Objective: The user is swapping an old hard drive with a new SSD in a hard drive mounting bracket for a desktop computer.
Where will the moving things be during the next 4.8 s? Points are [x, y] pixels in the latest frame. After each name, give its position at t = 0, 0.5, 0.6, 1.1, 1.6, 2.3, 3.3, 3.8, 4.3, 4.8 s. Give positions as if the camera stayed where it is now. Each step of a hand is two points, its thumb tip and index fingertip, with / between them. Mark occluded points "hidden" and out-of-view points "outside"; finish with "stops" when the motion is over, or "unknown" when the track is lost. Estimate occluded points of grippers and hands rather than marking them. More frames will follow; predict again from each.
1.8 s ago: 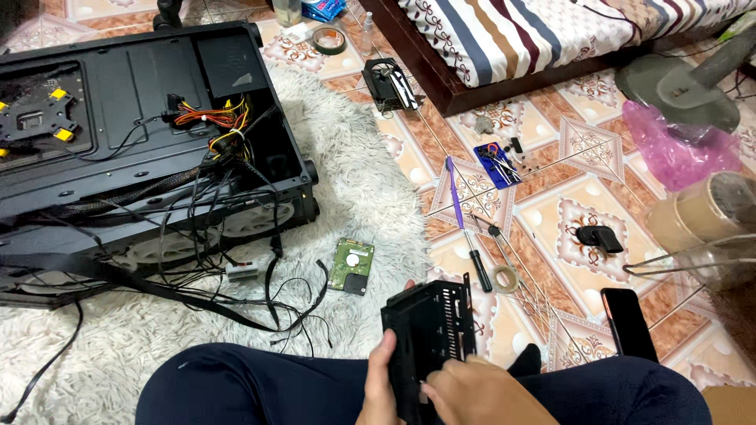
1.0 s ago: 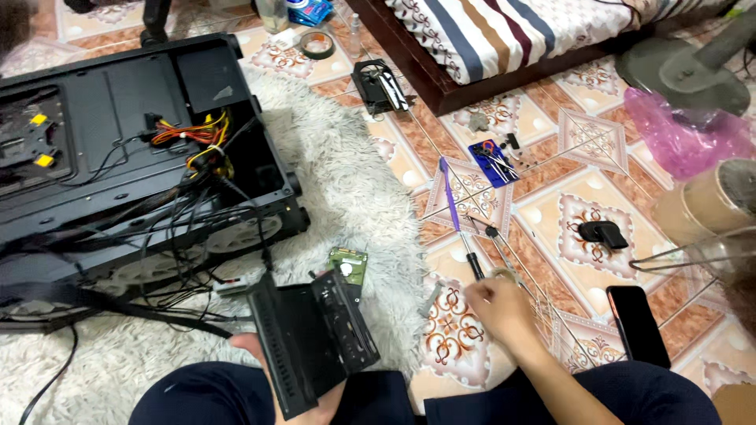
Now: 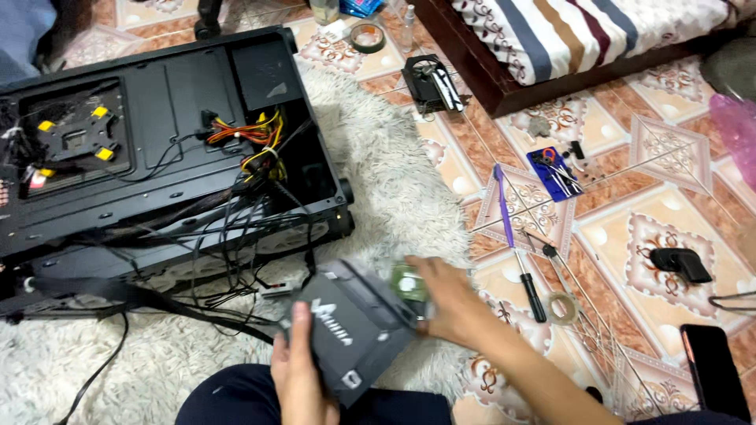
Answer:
black drive mounting bracket: [346, 331] [403, 313] [410, 299] [433, 298] [437, 312] [434, 318] [421, 298] [414, 296] [414, 302] [414, 302]
2.5-inch hard drive with green circuit board: [409, 284] [541, 276] [544, 266] [482, 290] [466, 292] [454, 299] [550, 263] [593, 250] [604, 247] [535, 312]
small silver metal mounting rail: [476, 316] [476, 316] [476, 316] [476, 316] [476, 316] [476, 316] [476, 316] [502, 311] [535, 304] [451, 269]
left hand: [287, 308]/[302, 315] [368, 279]/[348, 291] [396, 270]/[367, 266] [470, 304]/[416, 269] [441, 303]/[416, 279] [417, 304]/[412, 277] [424, 270]/[391, 267] [475, 313]/[466, 282] [545, 314]/[539, 292] [455, 309]/[438, 281]
right hand: [402, 328]/[400, 251] [577, 252]/[535, 274] [569, 247]/[531, 270] [492, 265]/[478, 277] [470, 301]/[467, 268] [463, 312]/[461, 274] [558, 260]/[526, 242] [628, 229]/[579, 211] [644, 229]/[590, 215] [531, 333]/[523, 280]

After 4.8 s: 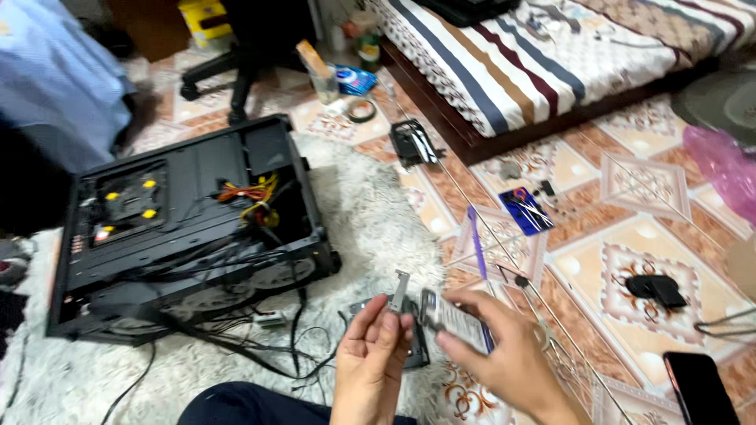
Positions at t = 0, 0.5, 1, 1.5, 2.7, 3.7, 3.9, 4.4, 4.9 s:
2.5-inch hard drive with green circuit board: [456, 321] [440, 350] [442, 370] [446, 345] [464, 336] [459, 337] [449, 358] [423, 409] [422, 398]
small silver metal mounting rail: [400, 292] [398, 334] [397, 372] [365, 364] [401, 382] [411, 375] [389, 364] [392, 356] [396, 366]
left hand: [395, 323]/[387, 302] [392, 370]/[390, 339] [386, 370]/[385, 357] [377, 358]/[366, 331] [389, 368]/[387, 373] [408, 380]/[401, 364] [385, 367]/[374, 339] [386, 365]/[379, 360] [395, 378]/[391, 362]
right hand: [443, 335]/[445, 294] [421, 379]/[427, 311] [412, 401]/[421, 339] [420, 375]/[442, 310] [468, 320]/[448, 298] [461, 323]/[454, 295] [443, 333]/[439, 312] [411, 391]/[409, 318] [408, 383]/[411, 320]

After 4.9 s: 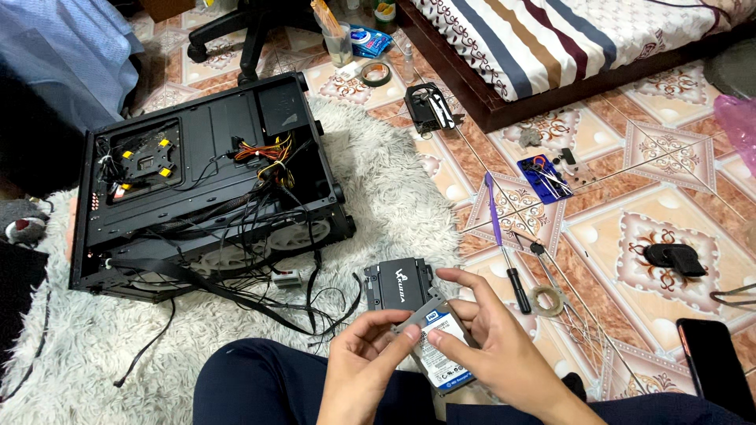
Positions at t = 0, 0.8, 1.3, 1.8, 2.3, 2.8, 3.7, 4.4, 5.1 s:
2.5-inch hard drive with green circuit board: [442, 348] [427, 334] [424, 328] [424, 324] [421, 309] [414, 336] [432, 287] [416, 290] [418, 290]
small silver metal mounting rail: [416, 319] [417, 324] [429, 326] [426, 321] [384, 316] [414, 345] [451, 315] [424, 297] [426, 294]
left hand: [415, 330]/[410, 316] [415, 341]/[411, 317] [419, 338]/[408, 323] [419, 335]/[409, 315] [400, 334]/[394, 319] [395, 332]/[390, 325] [439, 309]/[440, 290] [433, 310]/[416, 288] [423, 304]/[409, 262]
right hand: [430, 334]/[432, 275] [434, 351]/[431, 293] [437, 334]/[431, 313] [436, 328]/[436, 309] [454, 325]/[456, 278] [436, 351]/[422, 331] [461, 284]/[432, 293] [440, 302]/[420, 288] [451, 312]/[453, 287]

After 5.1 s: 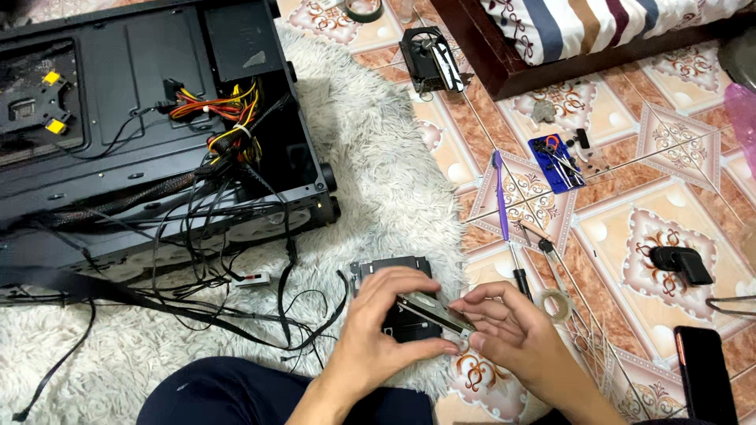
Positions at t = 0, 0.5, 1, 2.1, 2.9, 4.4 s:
2.5-inch hard drive with green circuit board: [435, 315] [438, 319] [421, 301] [454, 344] [451, 342] [447, 353]
small silver metal mounting rail: [446, 322] [455, 320] [448, 301] [479, 344] [468, 335] [464, 333]
left hand: [455, 350]/[434, 289] [436, 327]/[423, 316] [418, 313]/[401, 299] [445, 345]/[442, 339] [449, 356]/[435, 341] [437, 328]/[413, 251]
right hand: [471, 339]/[470, 304] [480, 335]/[471, 300] [493, 323]/[481, 292] [483, 368]/[471, 289] [476, 370]/[462, 311] [484, 380]/[484, 309]

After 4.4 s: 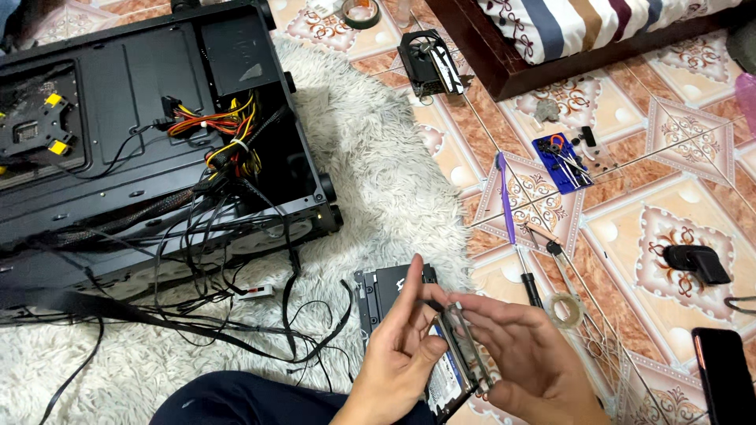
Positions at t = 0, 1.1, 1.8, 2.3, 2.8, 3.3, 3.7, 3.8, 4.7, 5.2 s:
2.5-inch hard drive with green circuit board: [451, 366] [465, 385] [466, 381] [455, 371] [450, 370] [451, 375] [449, 381] [447, 379] [439, 334] [490, 356]
small silver metal mounting rail: [469, 345] [484, 367] [485, 363] [470, 338] [471, 339] [470, 350] [475, 367] [472, 362] [459, 342] [458, 358]
left hand: [441, 339]/[415, 260] [478, 366]/[474, 302] [472, 357]/[468, 306] [457, 335]/[453, 296] [452, 331]/[449, 296] [460, 343]/[453, 303] [465, 361]/[458, 306] [464, 357]/[457, 307] [445, 341]/[447, 314] [452, 358]/[463, 348]
right hand: [491, 394]/[488, 319] [482, 335]/[463, 316] [487, 334]/[462, 317] [487, 370]/[461, 301] [494, 373]/[468, 298] [489, 390]/[469, 304] [489, 406]/[458, 325] [483, 408]/[452, 324] [469, 358]/[450, 327] [463, 371]/[456, 336]

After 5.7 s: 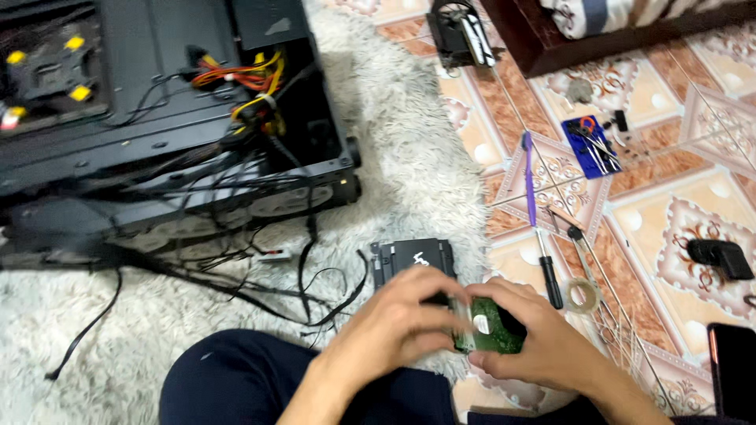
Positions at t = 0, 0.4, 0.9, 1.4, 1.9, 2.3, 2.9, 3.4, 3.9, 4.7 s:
black drive mounting bracket: [413, 263] [413, 263] [415, 296] [441, 314] [443, 316] [446, 316] [471, 342] [481, 365] [477, 315] [468, 263]
2.5-inch hard drive with green circuit board: [490, 325] [447, 279] [437, 269] [458, 269] [462, 274] [461, 276] [461, 286] [505, 324] [491, 329] [468, 303]
small silver metal mounting rail: [463, 321] [429, 276] [431, 253] [456, 258] [460, 268] [458, 268] [460, 285] [481, 313] [471, 311] [412, 305]
left hand: [457, 342]/[471, 322] [349, 313]/[368, 275] [392, 323]/[383, 257] [444, 327]/[414, 291] [454, 331]/[417, 297] [457, 331]/[419, 301] [469, 332]/[460, 263] [453, 302]/[438, 254] [485, 328]/[489, 307] [440, 322]/[411, 266]
right hand: [472, 356]/[461, 296] [433, 313]/[439, 253] [417, 273]/[454, 251] [458, 277]/[460, 254] [463, 289]/[465, 257] [461, 294]/[462, 259] [469, 302]/[467, 275] [480, 351]/[487, 288] [464, 359]/[479, 287] [517, 325]/[556, 296]

